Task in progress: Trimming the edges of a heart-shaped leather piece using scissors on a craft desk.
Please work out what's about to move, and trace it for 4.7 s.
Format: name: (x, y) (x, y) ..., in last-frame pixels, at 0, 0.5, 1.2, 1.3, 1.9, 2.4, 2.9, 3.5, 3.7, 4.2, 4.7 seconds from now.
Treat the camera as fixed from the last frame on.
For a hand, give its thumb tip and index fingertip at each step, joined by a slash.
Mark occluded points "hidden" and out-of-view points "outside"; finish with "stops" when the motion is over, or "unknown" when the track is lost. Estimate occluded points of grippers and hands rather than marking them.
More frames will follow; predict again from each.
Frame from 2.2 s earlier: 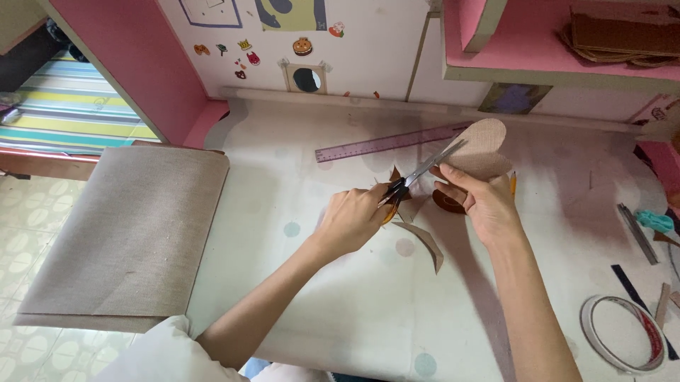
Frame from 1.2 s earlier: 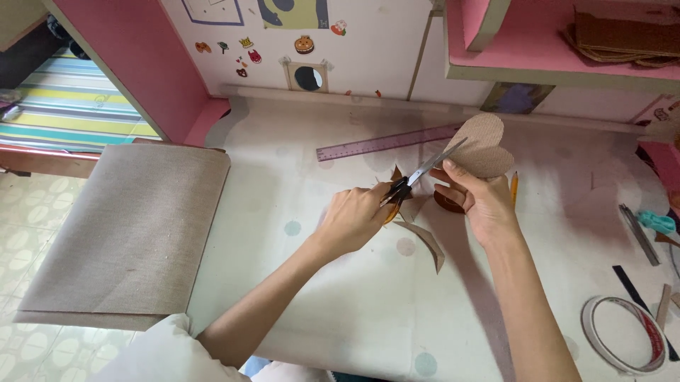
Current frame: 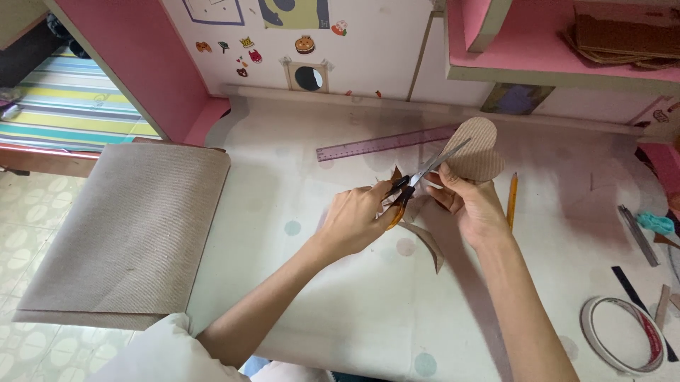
orange-handled scissors: (412, 181) (411, 181) (391, 164) (385, 159) (397, 165) (406, 181) (413, 191) (413, 191) (413, 191) (402, 178) (393, 169)
plain leather heart with beige backing: (471, 153) (472, 157) (450, 155) (452, 154) (453, 161) (459, 171) (446, 177) (447, 178) (448, 178) (454, 173) (450, 160)
left hand: (397, 212)/(392, 194) (390, 209)/(388, 198) (386, 190)/(390, 188) (388, 184)/(393, 187) (397, 189)/(400, 192) (392, 213)/(395, 205) (403, 225)/(395, 209) (400, 220)/(394, 210) (396, 219)/(393, 213) (390, 211)/(390, 208) (400, 188)/(409, 197)
right hand: (441, 168)/(443, 161) (437, 169)/(441, 159) (425, 173)/(430, 166) (427, 172)/(428, 166) (442, 162)/(443, 162) (452, 156)/(460, 160) (454, 160)/(449, 168) (446, 162)/(456, 170) (447, 162)/(451, 166) (449, 158)/(460, 164) (458, 154)/(461, 163)

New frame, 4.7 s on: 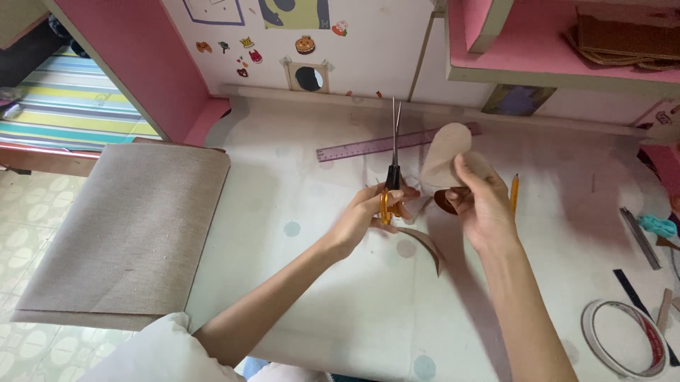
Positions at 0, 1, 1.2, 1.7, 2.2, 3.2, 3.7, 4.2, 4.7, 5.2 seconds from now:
orange-handled scissors: (394, 170) (420, 190) (420, 191) (366, 166) (357, 170) stops
plain leather heart with beige backing: (452, 161) (465, 180) (464, 182) (457, 174) (401, 198) hidden hidden hidden hidden hidden
brown leather heart with stitched hearts: (449, 201) (449, 201) (449, 201) (449, 201) (449, 201) (393, 185) (391, 190) (388, 197) (387, 196) (381, 189)
left hand: (402, 190)/(411, 198) (406, 223)/(400, 208) (407, 223)/(399, 206) (359, 194)/(346, 195) (391, 205)/(387, 178) (367, 160)/(391, 173) (402, 189)/(404, 181) (394, 182)/(399, 180) (391, 175)/(398, 178) (384, 171)/(390, 172)
right hand: (460, 155)/(463, 164) (452, 158)/(460, 155) (450, 160)/(458, 155) (451, 184)/(462, 174) (402, 200)/(402, 190) (402, 183)/(411, 188) (402, 183)/(426, 171) (410, 176)/(415, 179) (410, 174)/(415, 177) (389, 194)/(404, 206)

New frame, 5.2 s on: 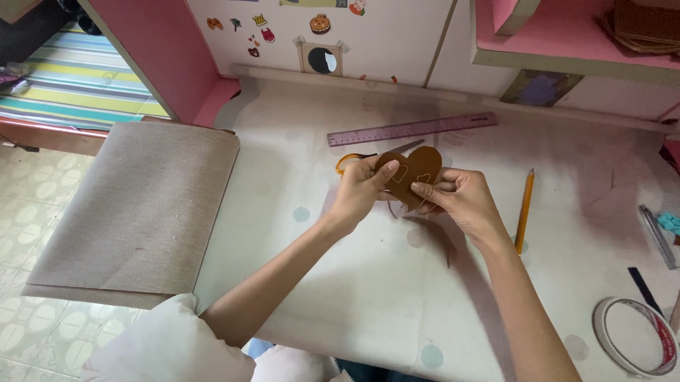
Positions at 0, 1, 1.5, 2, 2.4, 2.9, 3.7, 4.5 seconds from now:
plain leather heart with beige backing: hidden hidden hidden hidden hidden hidden (386, 147) (414, 177)
brown leather heart with stitched hearts: (410, 176) (410, 178) (416, 170) (417, 172) (412, 179) (405, 190) (369, 140) (399, 167)
leather offcuts: (438, 232) (438, 232) (438, 232) (438, 232) (438, 232) (438, 232) (413, 190) (670, 246)
left hand: (400, 160)/(405, 160) (404, 161)/(410, 160) (419, 192)/(417, 183) (419, 198)/(415, 186) (396, 160)/(399, 165) (389, 177)/(394, 173) (358, 142)/(358, 152) (380, 166)/(377, 172)
right hand: (404, 183)/(418, 196) (424, 166)/(425, 174) (433, 163)/(433, 174) (432, 163)/(433, 176) (425, 167)/(427, 180) (421, 172)/(416, 186) (403, 206)/(419, 173) (639, 243)/(638, 236)

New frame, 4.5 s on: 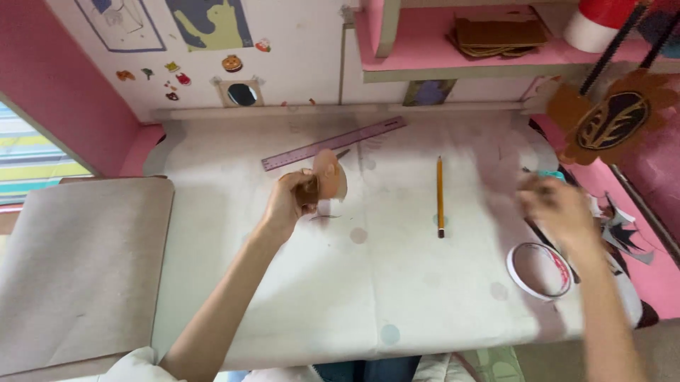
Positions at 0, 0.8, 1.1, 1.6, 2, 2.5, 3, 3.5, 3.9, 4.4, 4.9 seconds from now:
brown leather heart with stitched hearts: (323, 177) (361, 243) stops
sewing needle: (498, 152) (498, 152) (494, 151) (376, 202) (360, 207) (343, 200) (314, 215) (287, 229) (271, 237) stops
orange thread spool: hidden hidden hidden hidden hidden hidden hidden (493, 228) (414, 245) (368, 243) (366, 241)
left hand: (309, 179)/(307, 186) (350, 217)/(345, 206) (349, 219)/(346, 213) (368, 213)/(367, 191) (360, 203)/(359, 197) (341, 192)/(341, 197) (342, 196)/(347, 198) (287, 213)/(295, 204) (273, 207)/(268, 201) (374, 235)/(375, 225) (373, 233)/(374, 227)
right hand: (521, 197)/(520, 192) (527, 172)/(529, 171) (501, 153)/(510, 156) (383, 199)/(381, 199) (370, 222)/(371, 206) (574, 191)/(574, 188) (571, 153)/(587, 144) (502, 239)/(494, 215) (434, 252)/(412, 239) (370, 250)/(381, 233) (361, 240)/(374, 230)

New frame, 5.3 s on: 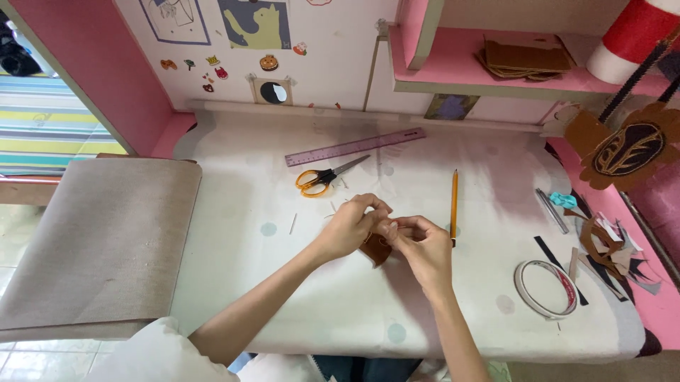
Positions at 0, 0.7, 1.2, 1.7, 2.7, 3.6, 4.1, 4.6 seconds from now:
orange thread spool: (387, 228) (477, 236) hidden hidden (496, 188) (491, 205) hidden hidden
left hand: (382, 221)/(388, 223) (321, 170)/(322, 167) (234, 135)/(223, 125) (146, 135)/(140, 133) (373, 204)/(383, 206) (445, 214)/(452, 237) (278, 141)/(272, 151) (102, 78)/(122, 82)
right hand: (381, 224)/(388, 225) (491, 234)/(481, 231) unknown

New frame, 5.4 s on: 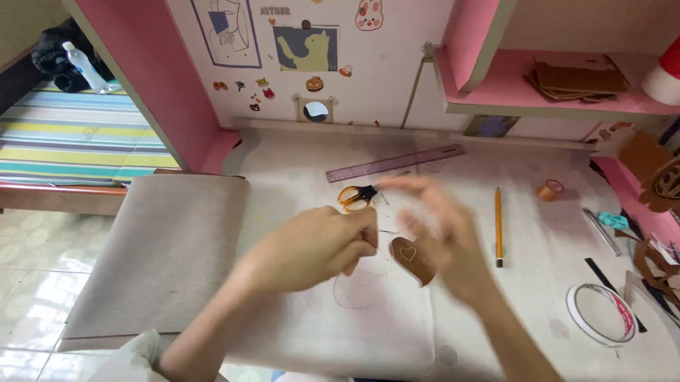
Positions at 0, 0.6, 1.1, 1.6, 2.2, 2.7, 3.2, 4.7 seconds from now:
sewing needle: (333, 238) (333, 238) (333, 238) (333, 238) (333, 238) (333, 238) (333, 238) (423, 204)
left hand: (365, 242)/(364, 248) (367, 214)/(368, 218) (388, 264)/(381, 258) (355, 288)/(357, 287) (357, 296)/(378, 278) (315, 245)/(316, 236) (326, 243)/(323, 241) (427, 207)/(426, 199)
right hand: (405, 210)/(390, 183) (382, 216)/(387, 237) (394, 251)/(387, 251) (363, 292)/(357, 297) (384, 304)/(384, 303) (413, 263)/(416, 270) (426, 209)/(422, 209) (436, 200)/(433, 205)

